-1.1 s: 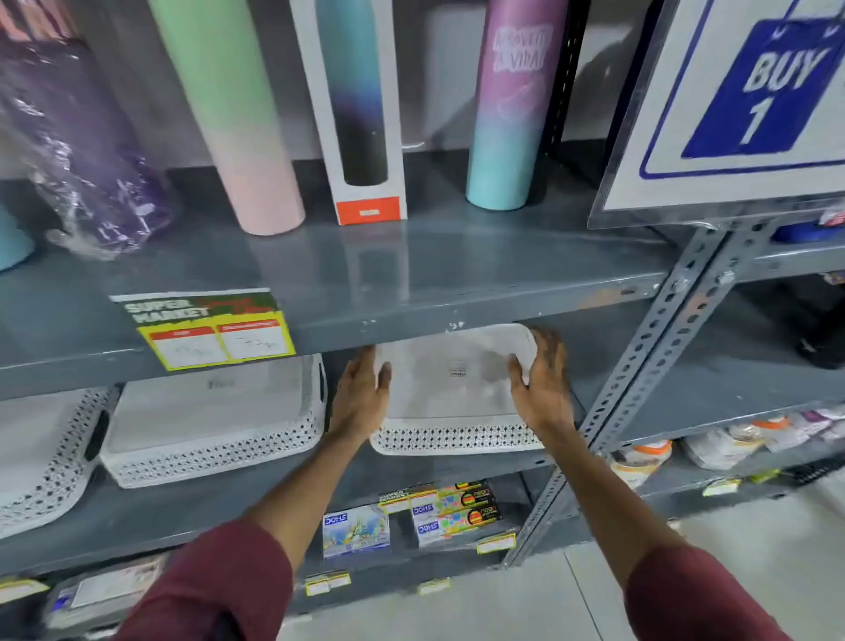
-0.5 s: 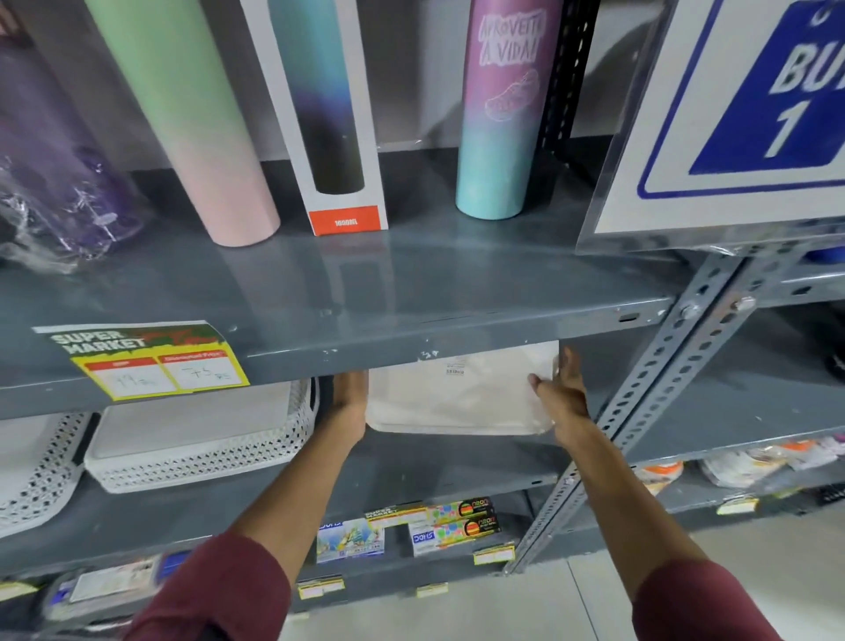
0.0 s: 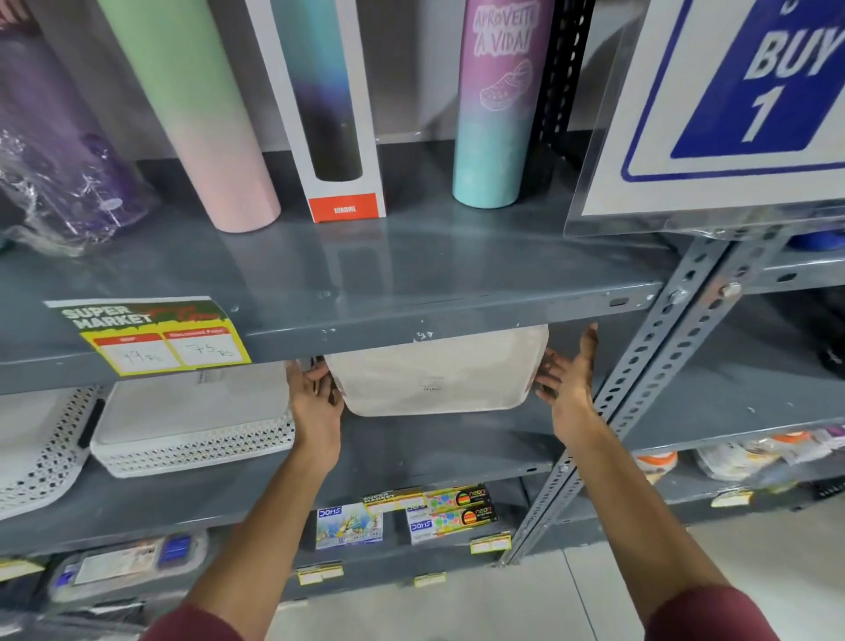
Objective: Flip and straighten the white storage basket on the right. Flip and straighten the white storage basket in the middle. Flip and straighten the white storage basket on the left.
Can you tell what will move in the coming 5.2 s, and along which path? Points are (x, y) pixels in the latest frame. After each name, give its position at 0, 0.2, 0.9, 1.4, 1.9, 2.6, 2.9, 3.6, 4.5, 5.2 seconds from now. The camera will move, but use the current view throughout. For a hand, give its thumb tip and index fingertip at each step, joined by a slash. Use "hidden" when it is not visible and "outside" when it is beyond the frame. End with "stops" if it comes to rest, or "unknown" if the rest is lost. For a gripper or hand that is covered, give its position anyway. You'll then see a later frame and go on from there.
white perforated storage basket: (438, 373) (440, 360) (440, 394) (473, 386) stops
white perforated storage basket: (198, 420) (198, 420) (198, 420) (194, 414) (192, 409) (176, 406) (179, 417) (209, 427) stops
white perforated storage basket: (37, 447) (37, 447) (37, 447) (37, 447) (37, 447) (37, 447) (37, 447) (37, 447) (29, 428) outside
left hand: (304, 358)/(335, 368) (325, 373)/(332, 367) (324, 378)/(327, 370) (115, 416)/(112, 409) (120, 433)/(113, 406) (5, 430)/(73, 407) outside/(66, 431) outside outside outside
right hand: (583, 325)/(539, 348) (563, 352)/(539, 360) (503, 359)/(537, 338) (278, 382)/(287, 374) (286, 397)/(274, 372) (294, 416)/(296, 376) (322, 373)/(306, 386) (55, 412)/(76, 379) (28, 382)/(49, 387) (28, 385)/(24, 418)

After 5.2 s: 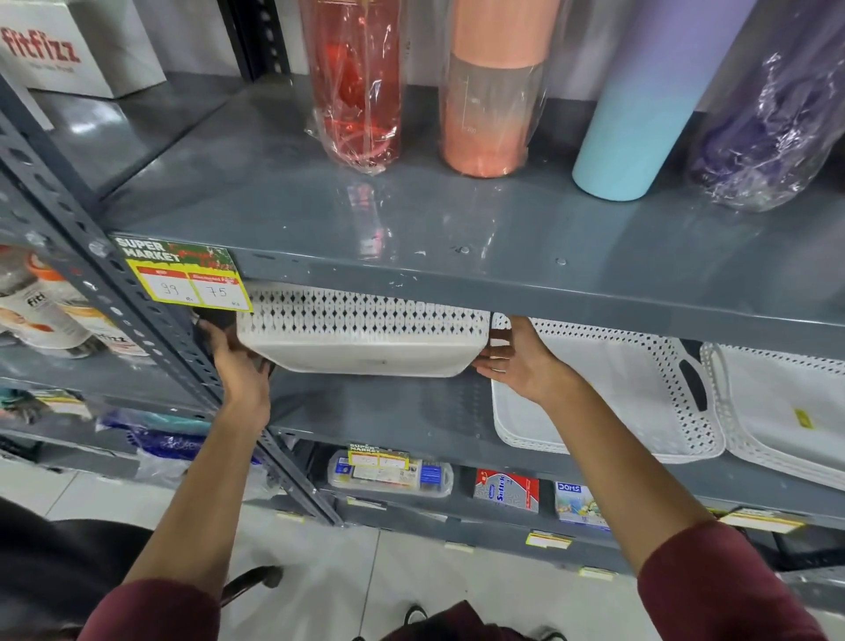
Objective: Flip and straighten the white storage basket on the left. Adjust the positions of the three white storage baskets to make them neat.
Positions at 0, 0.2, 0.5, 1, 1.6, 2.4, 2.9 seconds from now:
white perforated storage basket: (607, 391) (607, 391) (607, 391) (607, 391) (594, 396) (590, 381) (601, 394)
white perforated storage basket: (363, 330) (376, 353) (376, 359) (363, 358) stops
left hand: (209, 323)/(258, 315) (241, 322)/(285, 340) (283, 333)/(272, 349) (460, 347)/(440, 337) (496, 356)/(483, 335) (505, 327)/(487, 325) (508, 350)/(496, 344)
right hand: (496, 311)/(476, 339) (482, 323)/(463, 345) (447, 340)/(463, 345) (656, 364)/(664, 347) (711, 386)/(722, 377) (704, 369)/(697, 366) (722, 381)/(722, 368)

